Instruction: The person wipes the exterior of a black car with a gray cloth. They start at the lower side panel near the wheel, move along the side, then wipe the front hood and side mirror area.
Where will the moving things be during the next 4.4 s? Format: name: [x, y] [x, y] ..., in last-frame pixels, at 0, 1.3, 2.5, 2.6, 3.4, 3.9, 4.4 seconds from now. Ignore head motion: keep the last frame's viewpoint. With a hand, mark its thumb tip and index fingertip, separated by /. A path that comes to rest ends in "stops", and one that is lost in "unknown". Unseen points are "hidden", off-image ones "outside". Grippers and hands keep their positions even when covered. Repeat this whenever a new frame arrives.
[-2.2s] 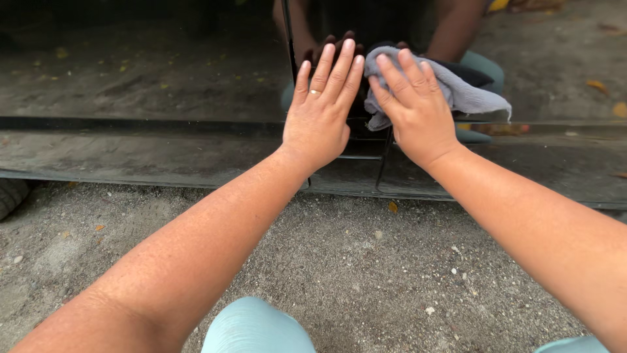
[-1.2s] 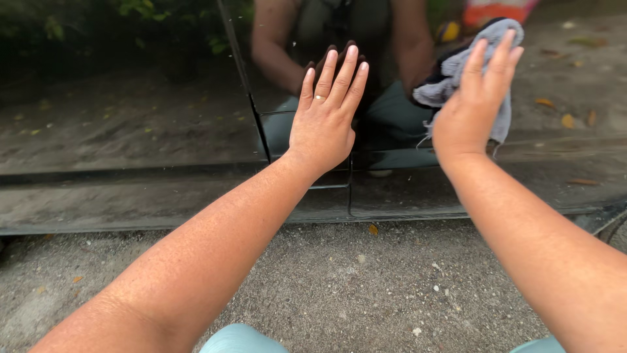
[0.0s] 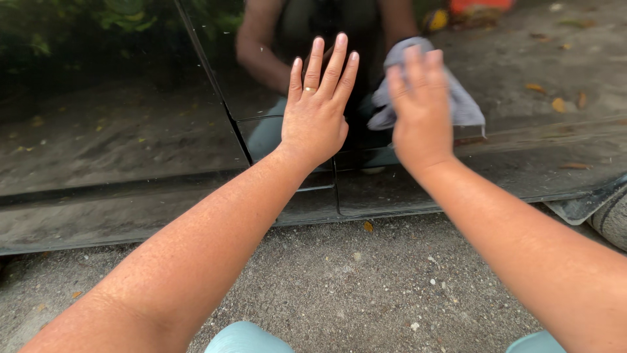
gray cloth: [429, 90] [501, 77] [354, 91] [345, 80] [274, 113] [303, 174] [286, 171]
left hand: [331, 113]/[353, 53] [332, 119]/[353, 56] [265, 148]/[273, 93] [258, 149]/[262, 93] [207, 179]/[191, 127] [207, 189]/[196, 138] [209, 191]/[199, 140]
right hand: [407, 100]/[394, 71] [499, 90]/[529, 40] [315, 108]/[294, 89] [304, 97]/[285, 80] [234, 134]/[213, 119] [278, 201]/[253, 193] [258, 197]/[237, 187]

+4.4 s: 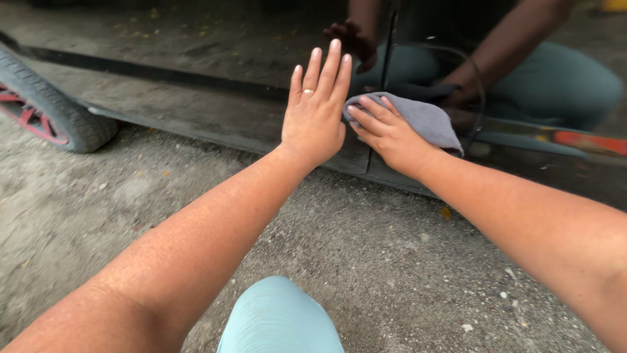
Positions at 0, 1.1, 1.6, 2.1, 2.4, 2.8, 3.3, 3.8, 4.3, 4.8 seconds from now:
gray cloth: [411, 122] [571, 26] [623, 32] outside outside outside outside outside outside outside
left hand: [330, 117]/[344, 56] [403, 100]/[441, 28] [462, 75]/outside [500, 69]/outside [513, 83]/outside [504, 93]/outside stops
right hand: [369, 140]/[352, 122] [523, 24]/outside [584, 24]/outside outside outside outside outside outside outside [614, 130]/outside

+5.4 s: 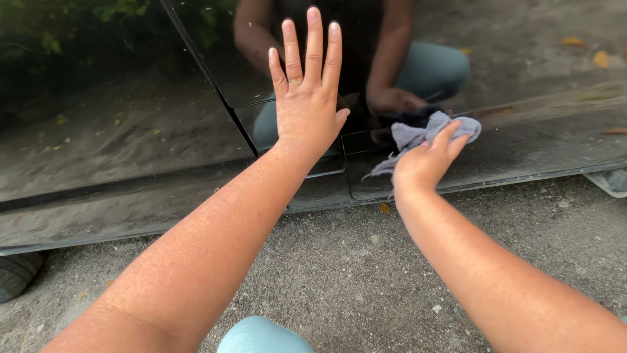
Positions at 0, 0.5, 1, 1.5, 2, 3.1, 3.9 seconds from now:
gray cloth: [426, 135] [470, 143] [404, 173] [462, 137] [472, 112] [465, 63] [503, 60]
right hand: [440, 127]/[471, 117] [513, 137]/[504, 139] [414, 165]/[429, 167] [501, 132]/[498, 132] [491, 100]/[504, 88] [460, 66]/[475, 14] [493, 65]/[532, 14]

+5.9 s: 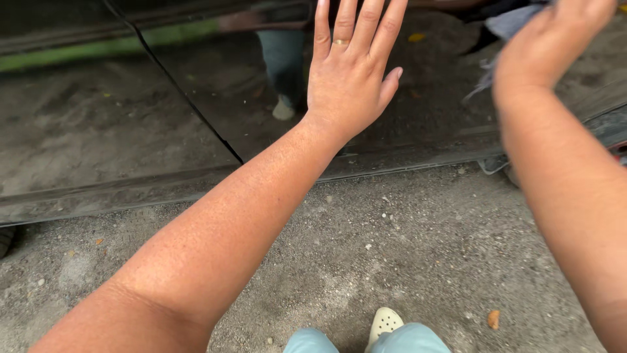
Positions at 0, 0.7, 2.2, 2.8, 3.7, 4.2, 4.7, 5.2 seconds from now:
gray cloth: [514, 27] outside outside outside [595, 59] [581, 69] [596, 64] [527, 115]
left hand: [395, 68]/outside outside outside outside [506, 80]/[545, 35] [487, 80]/[542, 35] [487, 73]/[537, 39] [481, 73]/[519, 44]
right hand: outside outside outside outside [552, 70]/[553, 47] [536, 81]/[530, 66] [568, 61]/[570, 39] [500, 125]/[491, 115]

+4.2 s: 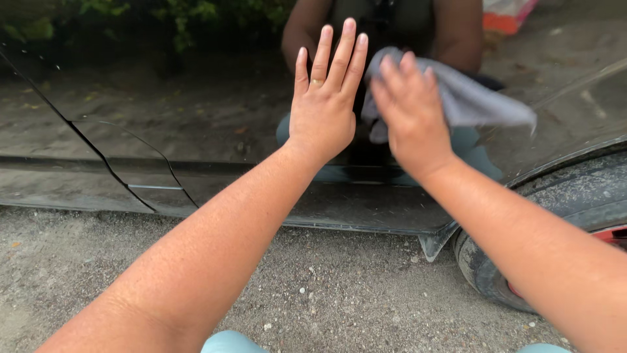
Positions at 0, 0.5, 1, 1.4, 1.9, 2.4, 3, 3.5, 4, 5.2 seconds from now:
gray cloth: [443, 96] [459, 90] [419, 165] [446, 120] [454, 130] [459, 158] [473, 147] [475, 154] [492, 150] [507, 154]
left hand: [333, 98]/[362, 36] [336, 93]/[359, 43] [337, 96]/[357, 56] [338, 98]/[358, 56] [336, 95]/[358, 51] [333, 97]/[357, 50] [332, 96]/[358, 47] [336, 98]/[358, 50] [333, 95]/[356, 47] [340, 98]/[360, 55]
right hand: [397, 109]/[378, 85] [427, 87]/[416, 56] [391, 175]/[376, 160] [412, 111]/[400, 86] [422, 133]/[407, 110] [439, 159]/[428, 131] [454, 149]/[446, 118] [472, 155]/[497, 124] [497, 146]/[530, 121] [521, 156]/[566, 138]

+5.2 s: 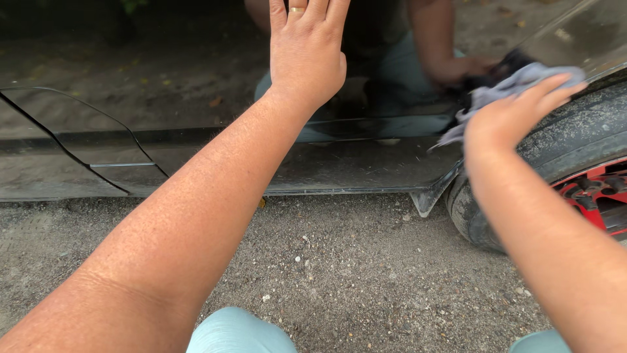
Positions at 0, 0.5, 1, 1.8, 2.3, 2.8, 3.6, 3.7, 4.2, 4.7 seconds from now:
gray cloth: [505, 96] [420, 130] [452, 71] [498, 6] outside outside [497, 30] [496, 37] [501, 47] [511, 51]
right hand: [519, 97]/[568, 72] [422, 133]/[461, 116] [459, 75]/[484, 25] [517, 5]/outside unknown

